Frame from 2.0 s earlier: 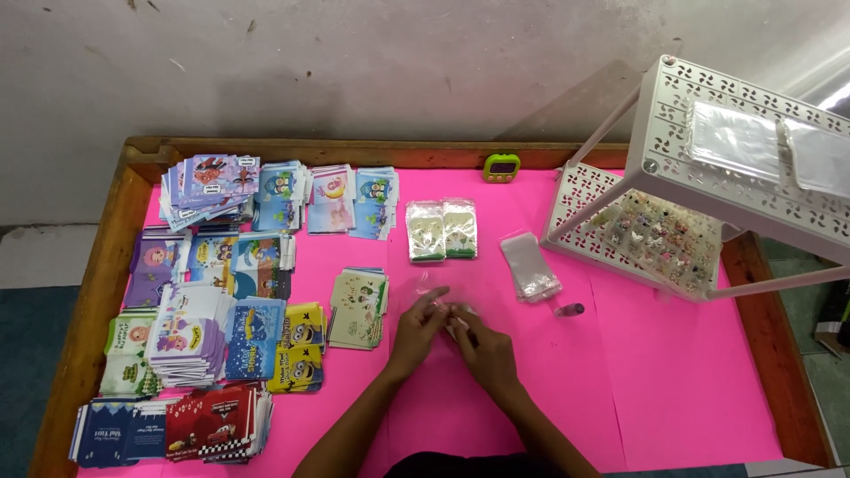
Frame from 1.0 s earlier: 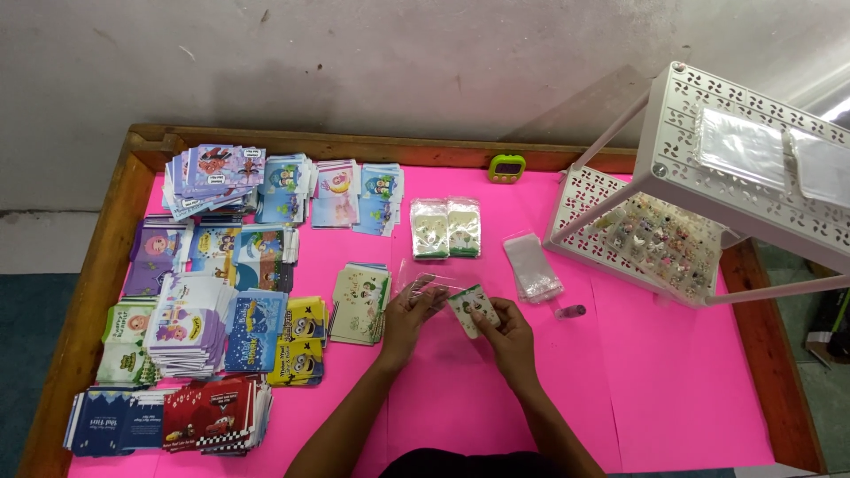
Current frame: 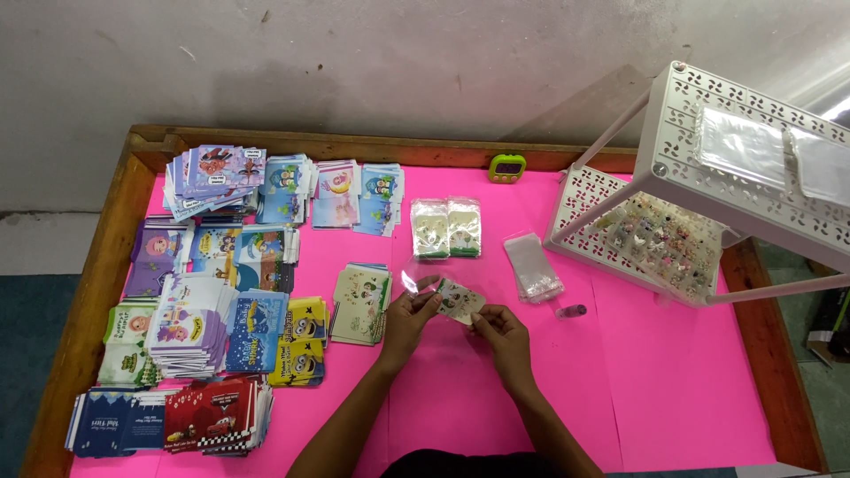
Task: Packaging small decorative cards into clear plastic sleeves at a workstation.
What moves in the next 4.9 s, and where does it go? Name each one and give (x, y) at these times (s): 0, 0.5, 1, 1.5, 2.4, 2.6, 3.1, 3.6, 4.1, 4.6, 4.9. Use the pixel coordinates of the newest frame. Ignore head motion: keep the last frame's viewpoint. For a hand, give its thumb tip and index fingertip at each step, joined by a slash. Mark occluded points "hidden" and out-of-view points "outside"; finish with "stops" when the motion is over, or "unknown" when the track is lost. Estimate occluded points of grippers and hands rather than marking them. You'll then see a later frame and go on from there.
pale green illustrated card: (460, 301) (450, 300) (450, 299) (456, 297) (460, 295) (458, 296) (459, 296) (459, 298) (441, 281) (461, 291) (458, 292)
clear plastic sleeve: (425, 285) (435, 292) (446, 297) (456, 297) (463, 298) (460, 299) (462, 298) (461, 300) (442, 278) (461, 287) (458, 290)
left hand: (445, 295)/(438, 277) (447, 297)/(441, 282) (459, 307)/(450, 303) (445, 295)/(444, 293) (442, 296)/(444, 291) (440, 299)/(440, 294) (435, 296)/(439, 296) (432, 292)/(436, 286) (437, 299)/(430, 291) (445, 299)/(444, 292) (443, 300)/(442, 295)
right hand: (472, 317)/(475, 314) (465, 317)/(467, 315) (466, 317)/(470, 313) (471, 316)/(475, 308) (474, 313)/(477, 311) (475, 313)/(475, 307) (473, 310)/(475, 306) (471, 311)/(476, 316) (499, 294)/(482, 291) (477, 304)/(473, 303) (475, 306)/(472, 305)

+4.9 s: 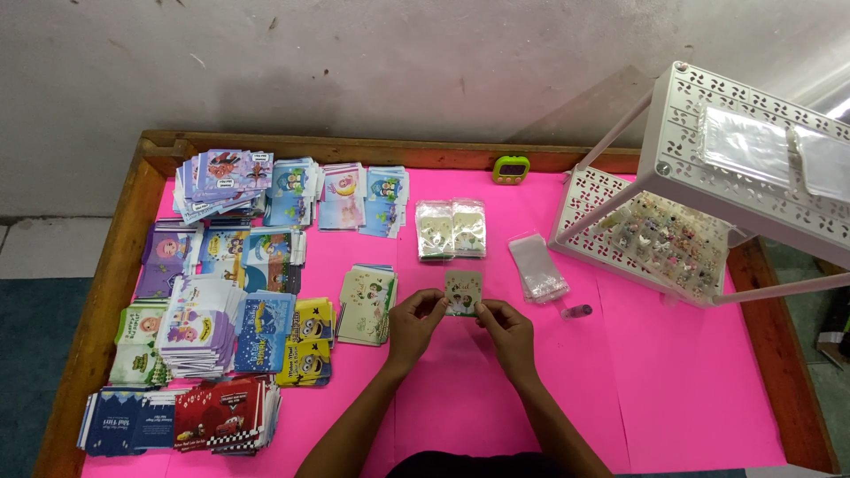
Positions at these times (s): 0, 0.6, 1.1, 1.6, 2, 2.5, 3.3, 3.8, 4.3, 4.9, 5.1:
pale green illustrated card: (462, 293) (480, 297) (487, 304) (470, 287) (470, 289) (467, 284) (455, 318) (437, 315) (455, 295) (484, 240) (472, 233)
clear plastic sleeve: (462, 291) (480, 296) (487, 301) (470, 284) (470, 286) (467, 283) (455, 316) (436, 312) (454, 291) (484, 237) (472, 230)
left hand: (447, 301)/(446, 296) (460, 310)/(460, 295) (464, 317)/(458, 294) (451, 303)/(445, 288) (456, 306)/(452, 300) (456, 304)/(448, 297) (461, 307)/(454, 297) (440, 295)/(440, 292) (445, 296)/(446, 297) (454, 306)/(457, 299) (459, 315)/(464, 308)
right hand: (479, 306)/(476, 305) (463, 308)/(466, 302) (471, 297)/(475, 295) (458, 303)/(463, 296) (456, 310)/(462, 305) (485, 303)/(490, 291) (467, 310)/(467, 308) (459, 327)/(457, 323) (472, 314)/(474, 311) (493, 259)/(501, 254) (483, 247)/(493, 242)

